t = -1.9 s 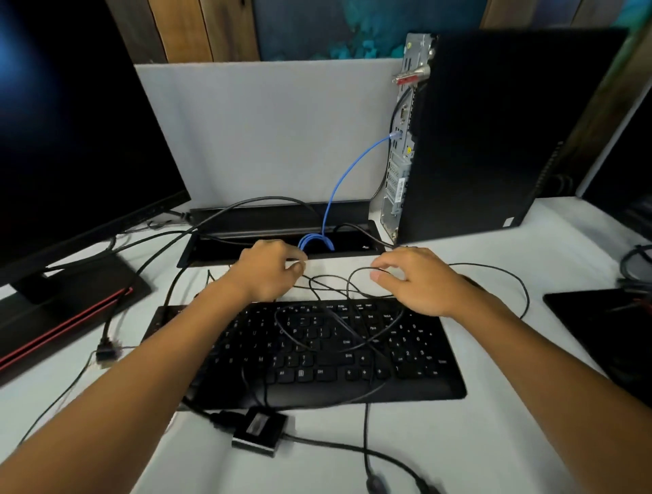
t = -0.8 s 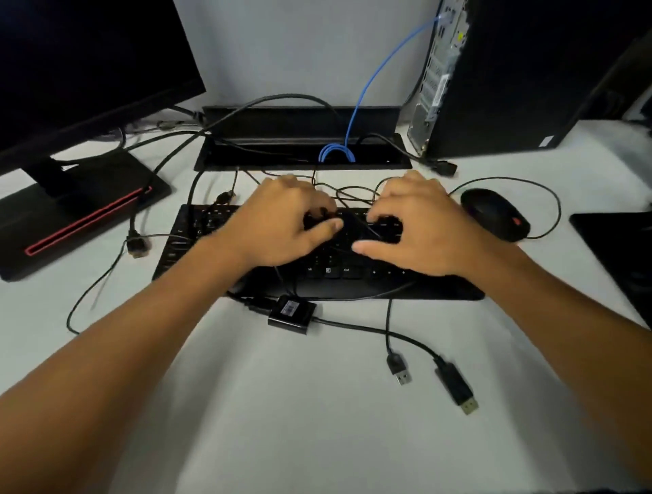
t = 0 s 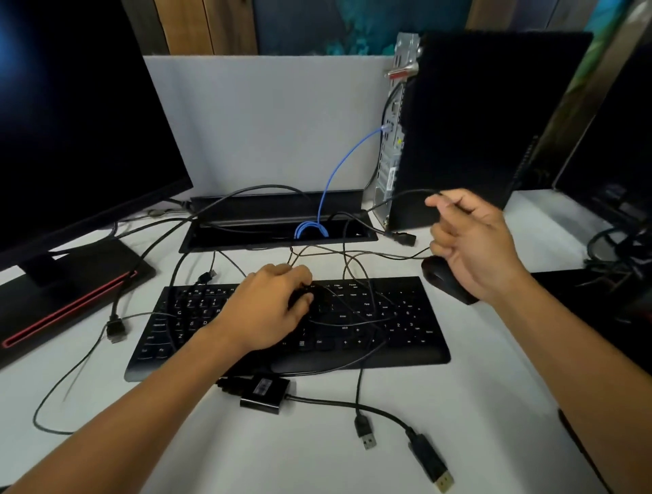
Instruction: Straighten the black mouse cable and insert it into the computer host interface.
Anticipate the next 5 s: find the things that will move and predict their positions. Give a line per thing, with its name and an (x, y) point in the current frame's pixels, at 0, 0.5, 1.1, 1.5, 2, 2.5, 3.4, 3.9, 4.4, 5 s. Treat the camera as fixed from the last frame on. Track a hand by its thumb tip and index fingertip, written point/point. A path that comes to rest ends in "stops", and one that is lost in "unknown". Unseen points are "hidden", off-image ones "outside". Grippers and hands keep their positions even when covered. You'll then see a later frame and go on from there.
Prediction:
thin black mouse cable: (423, 191) (402, 249) (390, 265) (442, 202) (426, 201) (342, 198) (246, 205) (294, 201) (406, 255) (474, 187)
black mouse with red wheel: (446, 279) (448, 283) (450, 287) (448, 272) (408, 250) (428, 257) (468, 270) stops
left hand: (309, 295)/(307, 286) (306, 283)/(289, 294) (274, 307)/(293, 287) (301, 283)/(325, 254) (400, 239)/(400, 240) (334, 190)/(334, 197) (227, 204)/(233, 224) (276, 180)/(268, 207) (369, 325)/(356, 333) (415, 230)/(420, 181)
right hand: (436, 204)/(426, 207) (409, 250)/(398, 243) (422, 272)/(435, 248) (455, 206)/(451, 220) (456, 200)/(450, 207) (438, 228)/(441, 183) (458, 214)/(459, 201) (302, 209)/(310, 227) (430, 196)/(415, 181) (465, 188)/(470, 186)

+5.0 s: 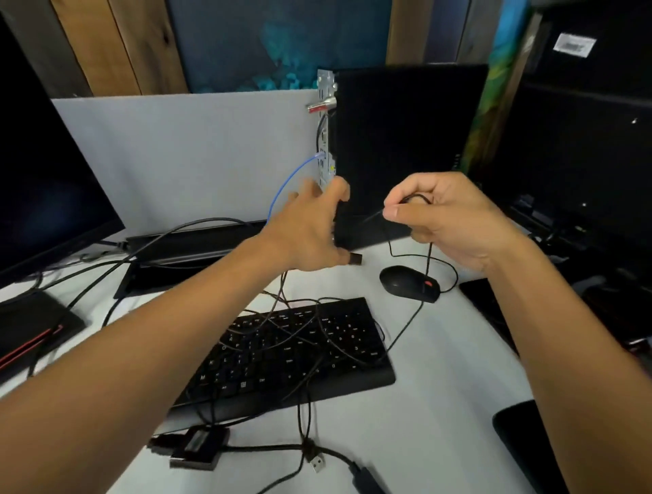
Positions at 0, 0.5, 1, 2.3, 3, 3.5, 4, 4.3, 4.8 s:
thin black mouse cable: (392, 212) (373, 271) (402, 243) (363, 203) (361, 196) (327, 174) (359, 219) (351, 238) (348, 227)
left hand: (348, 255)/(349, 207) (355, 243)/(344, 248) (366, 247)/(376, 246) (341, 196)/(342, 225) (311, 228)/(338, 230) (291, 154)/(305, 138) (350, 200)/(365, 173) (333, 236)/(338, 261) (322, 228)/(322, 240)
right hand: (384, 213)/(387, 212) (386, 226)/(380, 251) (413, 225)/(409, 258) (383, 209)/(385, 204) (393, 208)/(383, 206) (373, 224)/(362, 194) (360, 230)/(366, 222) (369, 226)/(381, 231) (368, 206)/(378, 232)

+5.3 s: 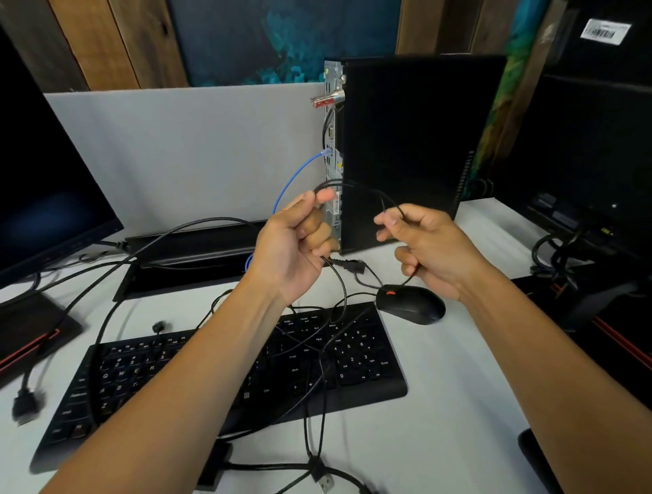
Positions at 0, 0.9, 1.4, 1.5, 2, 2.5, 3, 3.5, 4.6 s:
thin black mouse cable: (351, 199) (356, 230) (355, 236) (355, 239) (349, 208) (355, 217) (357, 216) (355, 234) (360, 226)
left hand: (315, 196)/(334, 199) (349, 230)/(377, 224) (335, 232)/(361, 236) (333, 239)/(358, 241) (326, 205)/(349, 199) (332, 205)/(356, 204) (333, 199)/(357, 196) (359, 207)/(355, 227) (356, 224)/(371, 206)
right hand: (387, 215)/(377, 226) (357, 247)/(357, 246) (372, 232)/(359, 230) (373, 237)/(363, 240) (325, 258)/(357, 253) (353, 281)/(365, 295) (356, 299)/(378, 301) (376, 253)/(395, 264) (380, 233)/(369, 239)

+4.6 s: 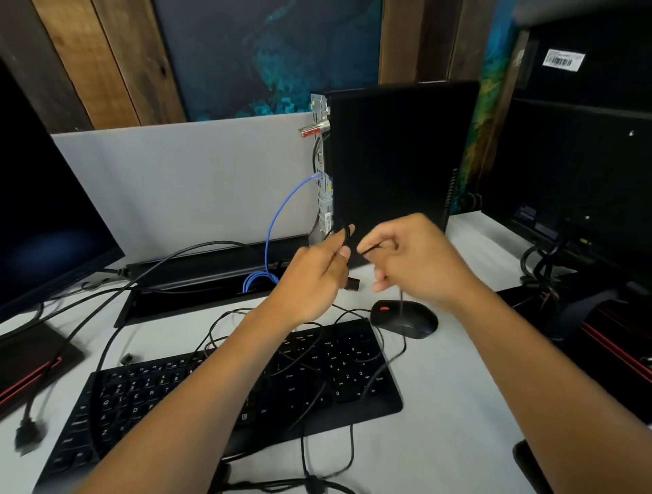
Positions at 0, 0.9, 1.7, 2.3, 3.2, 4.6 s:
thin black mouse cable: (348, 247) (307, 238) (323, 279) (301, 250) (334, 253) (364, 235)
left hand: (345, 244)/(358, 227) (289, 208)/(301, 192) (324, 250)/(303, 274) (292, 234)/(283, 251) (324, 229)/(347, 238) (361, 202)/(369, 214)
right hand: (368, 252)/(358, 258) (343, 285)/(327, 285) (337, 263)/(369, 282) (347, 263)/(312, 224) (367, 263)/(351, 214) (374, 204)/(355, 194)

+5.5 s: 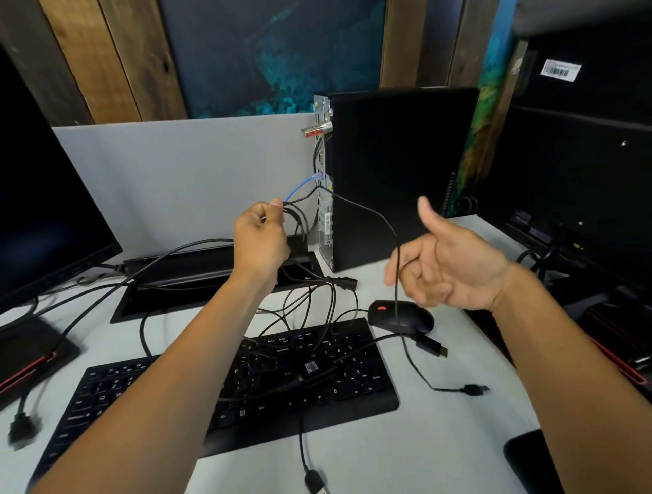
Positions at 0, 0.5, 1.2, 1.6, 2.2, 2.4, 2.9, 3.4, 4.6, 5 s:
thin black mouse cable: (293, 224) (267, 235) (341, 242) (359, 233) (278, 215) (261, 216) (292, 221) (257, 250) (320, 261) (333, 242)
left hand: (275, 202)/(272, 224) (246, 212)/(252, 236) (325, 219)/(333, 241) (343, 215)/(351, 235) (254, 193)/(257, 209) (236, 197)/(240, 211) (263, 209)/(273, 224) (243, 229)/(239, 248) (305, 245)/(320, 253) (314, 222)/(327, 232)
right hand: (410, 210)/(386, 283) (431, 393)/(431, 367) (361, 233)/(359, 230) (369, 245)/(367, 243) (429, 261)/(451, 283) (457, 278)/(459, 286) (367, 224)/(368, 237) (520, 193)/(500, 182) (367, 215)/(370, 210) (367, 217)/(357, 217)

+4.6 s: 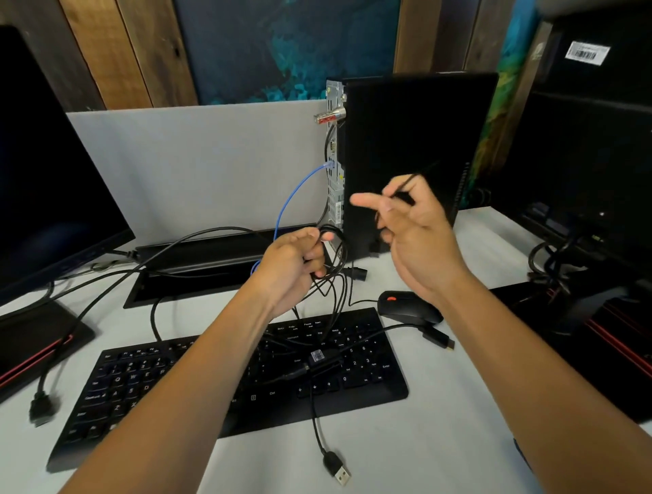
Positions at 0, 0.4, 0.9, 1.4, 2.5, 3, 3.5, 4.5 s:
thin black mouse cable: (331, 250) (345, 230) (340, 223) (342, 230) (245, 179) (244, 202) (226, 221) (254, 242)
left hand: (316, 234)/(331, 241) (326, 210)/(339, 220) (320, 206)/(333, 217) (325, 214)/(340, 219) (217, 155)/(233, 163) (217, 182)/(228, 202) (204, 212)/(206, 214) (232, 228)/(240, 236)
right hand: (381, 203)/(384, 198) (380, 205)/(370, 205) (390, 188)/(387, 184) (357, 227)/(351, 219) (433, 284)/(442, 288) (399, 258)/(416, 271) (494, 192)/(492, 194) (517, 231)/(511, 209)

